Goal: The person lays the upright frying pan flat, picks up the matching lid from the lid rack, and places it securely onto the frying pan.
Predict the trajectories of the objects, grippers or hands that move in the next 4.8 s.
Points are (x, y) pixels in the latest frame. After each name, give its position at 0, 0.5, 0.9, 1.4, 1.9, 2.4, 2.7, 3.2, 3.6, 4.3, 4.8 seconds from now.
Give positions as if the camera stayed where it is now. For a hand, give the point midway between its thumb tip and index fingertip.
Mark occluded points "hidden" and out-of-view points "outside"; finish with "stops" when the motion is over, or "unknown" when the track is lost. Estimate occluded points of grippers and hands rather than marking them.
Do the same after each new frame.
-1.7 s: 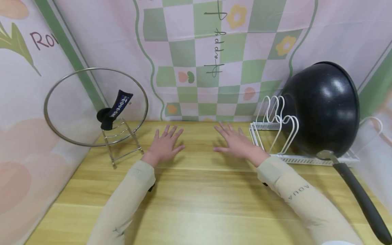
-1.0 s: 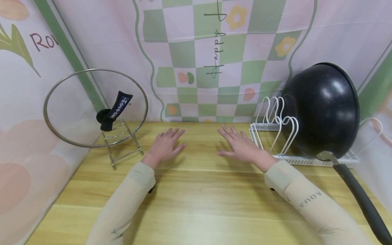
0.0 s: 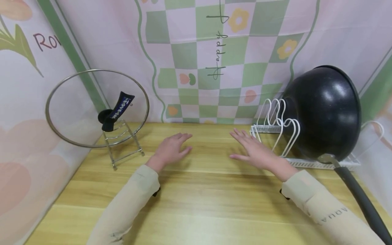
left hand: (200, 142) (210, 145) (215, 145) (221, 145) (230, 144) (234, 142) (235, 143) (232, 141) (233, 140) (245, 143) (253, 143)
right hand: (239, 144) (245, 144) (251, 144) (257, 142) (262, 140) (269, 137) (275, 134) (288, 125) (292, 121) (289, 122) (287, 122)

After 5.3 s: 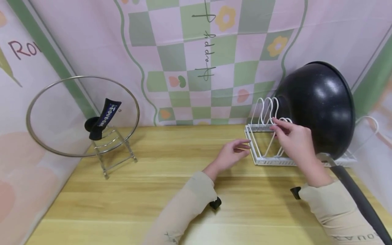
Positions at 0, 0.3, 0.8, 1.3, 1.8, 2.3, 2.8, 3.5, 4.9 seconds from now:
white wire pan rack: (276, 141) (276, 141) (276, 141) (276, 141) (276, 141) (276, 141) (276, 142) (276, 143) (294, 144)
black frying pan: (317, 111) (317, 111) (317, 111) (317, 111) (317, 111) (317, 111) (316, 111) (315, 112) (306, 112)
left hand: (258, 147) (261, 147) (268, 148) (276, 152) (280, 152) (279, 148) (278, 146) (277, 146) (267, 142)
right hand: (280, 123) (280, 122) (281, 123) (281, 123) (281, 123) (281, 122) (280, 122) (279, 122) (269, 117)

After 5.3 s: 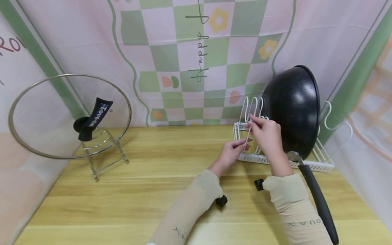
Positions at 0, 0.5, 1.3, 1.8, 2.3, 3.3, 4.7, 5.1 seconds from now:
white wire pan rack: (283, 144) (281, 144) (278, 145) (277, 145) stops
black frying pan: (292, 112) (289, 112) (284, 112) (282, 113) (281, 113) (280, 114) stops
left hand: (256, 141) (252, 140) (247, 139) (245, 139) (245, 138) (243, 139) stops
right hand: (258, 118) (253, 117) (248, 117) (246, 116) (245, 115) (244, 115) stops

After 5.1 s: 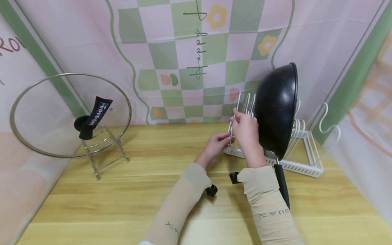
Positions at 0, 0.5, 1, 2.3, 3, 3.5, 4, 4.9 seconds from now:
white wire pan rack: (274, 143) (272, 144) (272, 143) (270, 145) (268, 145) (266, 145) (264, 145) (262, 144)
black frying pan: (277, 110) (274, 111) (272, 111) (263, 112) (260, 111) (259, 111) (257, 110) (255, 110)
left hand: (240, 135) (237, 134) (237, 134) (228, 132) (225, 130) (224, 129) (223, 128) (219, 131)
right hand: (241, 111) (237, 112) (237, 112) (230, 109) (226, 110) (226, 110) (225, 110) (220, 111)

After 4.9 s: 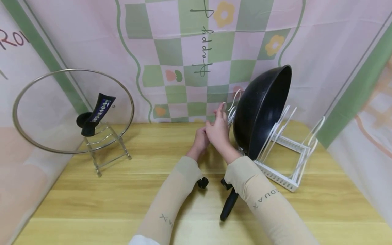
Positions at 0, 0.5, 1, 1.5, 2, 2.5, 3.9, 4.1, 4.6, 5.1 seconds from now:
left hand: (223, 131) (222, 133) (220, 135) (223, 132) (222, 130) (216, 133) (209, 154) (212, 156) (219, 163) (229, 174)
right hand: (224, 111) (223, 110) (223, 110) (220, 112) (209, 117) (211, 128) (234, 159) (239, 162) (251, 167) (254, 175)

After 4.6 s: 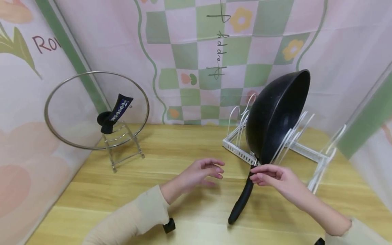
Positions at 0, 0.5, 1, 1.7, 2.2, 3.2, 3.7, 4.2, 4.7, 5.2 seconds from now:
left hand: (230, 167) (239, 179) (245, 190) (251, 202) (258, 205) (260, 200) (260, 203) (259, 203) (260, 203) (259, 199)
right hand: (264, 173) (266, 181) (259, 182) (248, 174) (253, 169) (256, 168) (254, 168) stops

